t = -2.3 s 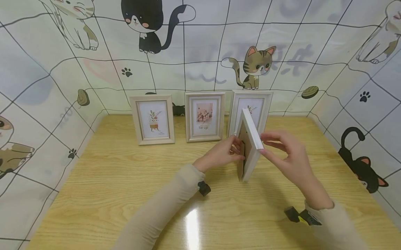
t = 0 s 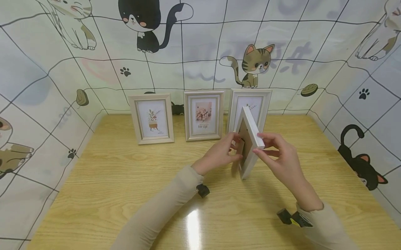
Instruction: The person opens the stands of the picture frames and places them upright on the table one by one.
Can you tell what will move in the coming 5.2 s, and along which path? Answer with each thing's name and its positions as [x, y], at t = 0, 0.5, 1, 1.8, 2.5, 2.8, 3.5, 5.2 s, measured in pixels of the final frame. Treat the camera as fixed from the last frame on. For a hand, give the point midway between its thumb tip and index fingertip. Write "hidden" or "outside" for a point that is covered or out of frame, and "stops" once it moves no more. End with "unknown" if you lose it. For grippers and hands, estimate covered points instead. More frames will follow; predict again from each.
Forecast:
white picture frame with pink flower print: [249, 142] [249, 142] [249, 142] [251, 141] [250, 142] [248, 141] [246, 141] [263, 140]
left hand: [244, 147] [243, 146] [241, 146] [242, 145] [242, 145] [240, 145] [238, 145] [229, 146]
right hand: [260, 144] [260, 144] [261, 145] [262, 143] [261, 123] [252, 126] [247, 129] [262, 125]

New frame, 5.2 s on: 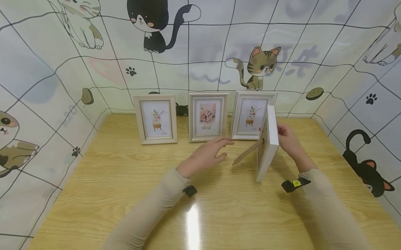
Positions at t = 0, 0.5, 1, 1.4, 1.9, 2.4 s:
white picture frame with pink flower print: [268, 143] [287, 135] [304, 127] [318, 122] [305, 119] [301, 120]
left hand: [233, 148] [230, 150] [228, 151] [227, 152] [226, 152] [223, 150]

